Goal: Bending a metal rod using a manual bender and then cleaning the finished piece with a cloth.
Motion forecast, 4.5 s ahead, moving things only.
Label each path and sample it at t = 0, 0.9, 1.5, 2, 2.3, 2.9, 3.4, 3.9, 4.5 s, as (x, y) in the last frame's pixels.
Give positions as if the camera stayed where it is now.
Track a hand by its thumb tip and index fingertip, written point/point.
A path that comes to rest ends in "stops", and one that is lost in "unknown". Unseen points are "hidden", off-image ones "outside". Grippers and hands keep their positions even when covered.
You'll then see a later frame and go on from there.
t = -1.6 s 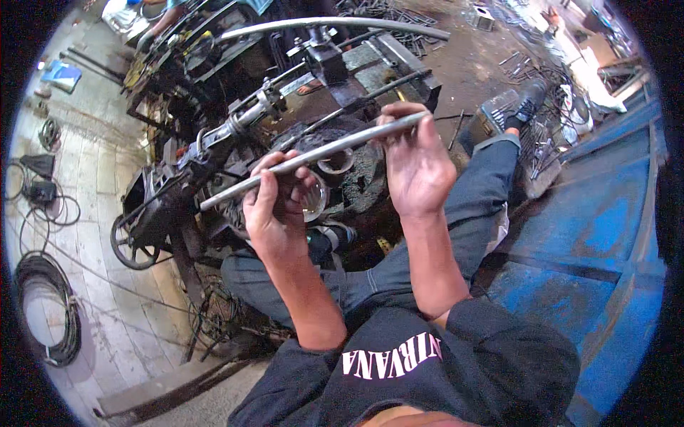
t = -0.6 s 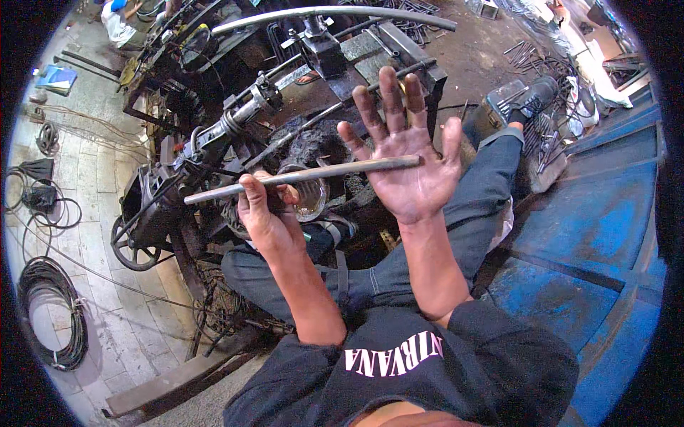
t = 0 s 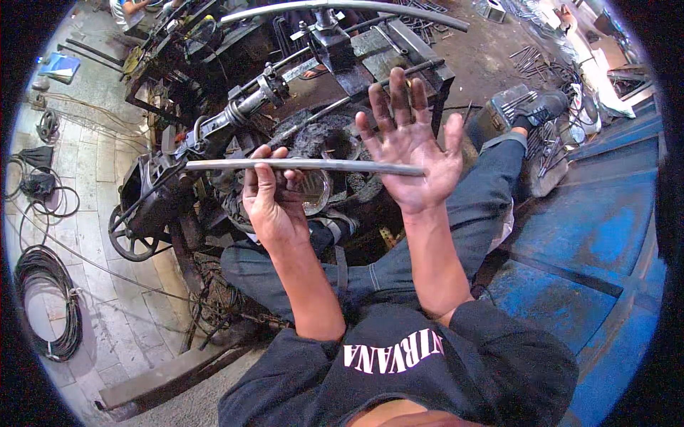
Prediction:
short gray metal rod: (306, 163) (268, 161) (288, 153) (296, 111) (261, 137) (252, 145) (197, 214) (249, 246) (299, 131)
dark gray cleaning cloth: hidden (232, 212) (232, 212) (225, 183) (278, 198) (276, 175) (249, 205) (208, 215) (195, 184)
left hand: (253, 165)/(262, 149) (236, 171)/(245, 156) (247, 173)/(244, 175) (211, 203)/(216, 202) (243, 184)/(249, 174) (261, 177)/(248, 149) (198, 204)/(215, 190) (153, 218)/(177, 187) (155, 209)/(159, 170)
right hand: (460, 114)/(416, 75) (374, 127)/(353, 111) (328, 180)/(333, 172) (324, 154)/(323, 166) (306, 179)/(307, 186) (299, 196)/(296, 196) (280, 233)/(271, 232) (331, 253)/(341, 270) (346, 199)/(349, 205)

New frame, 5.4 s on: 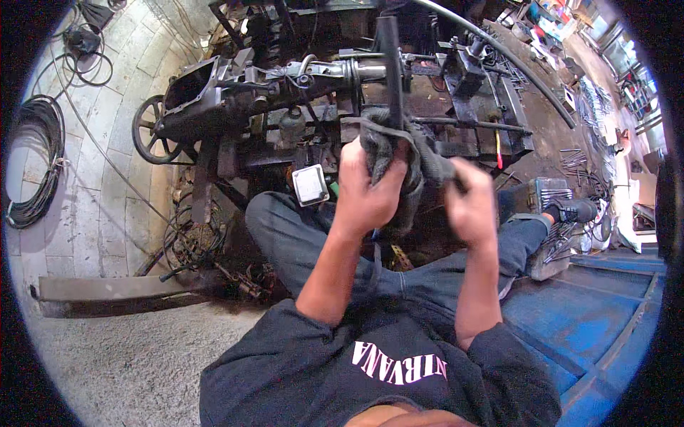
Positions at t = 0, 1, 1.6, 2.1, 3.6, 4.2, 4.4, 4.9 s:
short gray metal rod: (395, 112) (465, 139) (401, 95) (386, 109) (276, 141) (245, 209) (275, 198) (300, 179)
dark gray cleaning cloth: (404, 160) (415, 236) (404, 148) (390, 204) (437, 228) (306, 132) (311, 158) (311, 158)
left hand: (404, 154)/(403, 139) (414, 210)/(424, 209) (393, 157)/(392, 119) outside/(376, 9) (102, 121)/(123, 139) (126, 227)/(158, 238) (165, 209)/(184, 221) (221, 191)/(215, 172)
right hand: (444, 180)/(441, 166) (535, 80)/(487, 50) (395, 187)/(418, 120) (382, 219)/(394, 186) (442, 243)/(449, 217) (324, 159)/(331, 127) (348, 147)/(334, 148) (452, 108)/(388, 75)

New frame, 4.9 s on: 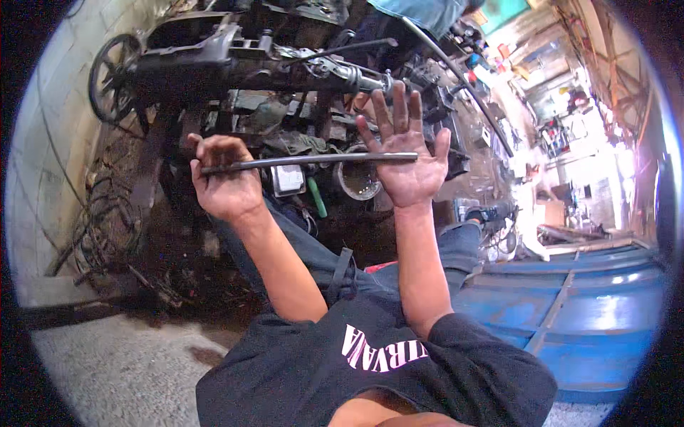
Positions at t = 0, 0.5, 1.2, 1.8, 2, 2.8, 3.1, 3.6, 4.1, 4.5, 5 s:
short gray metal rod: (310, 159) (303, 167) (330, 171) (391, 176) (394, 176) (393, 169) (403, 183) (395, 197) (383, 301) (382, 317) (371, 281)
left hand: (190, 161)/(191, 136) (184, 170)/(186, 144) (179, 162)/(200, 110) (278, 117)/(330, 94) (287, 113)/(335, 97) (286, 123)/(319, 104) (286, 116)/(333, 84) (287, 125)/(337, 101) (302, 145)/(332, 130) (302, 141)/(329, 129) (309, 123)/(324, 112)
right hand: (451, 128)/(415, 90) (443, 125)/(411, 91) (458, 140)/(437, 106) (491, 174)/(485, 147) (487, 177)/(482, 153) (472, 182)/(465, 154) (481, 183)/(482, 157) (470, 182)/(471, 159) (440, 179)/(438, 159) (434, 176)/(432, 160) (434, 167)/(429, 152)

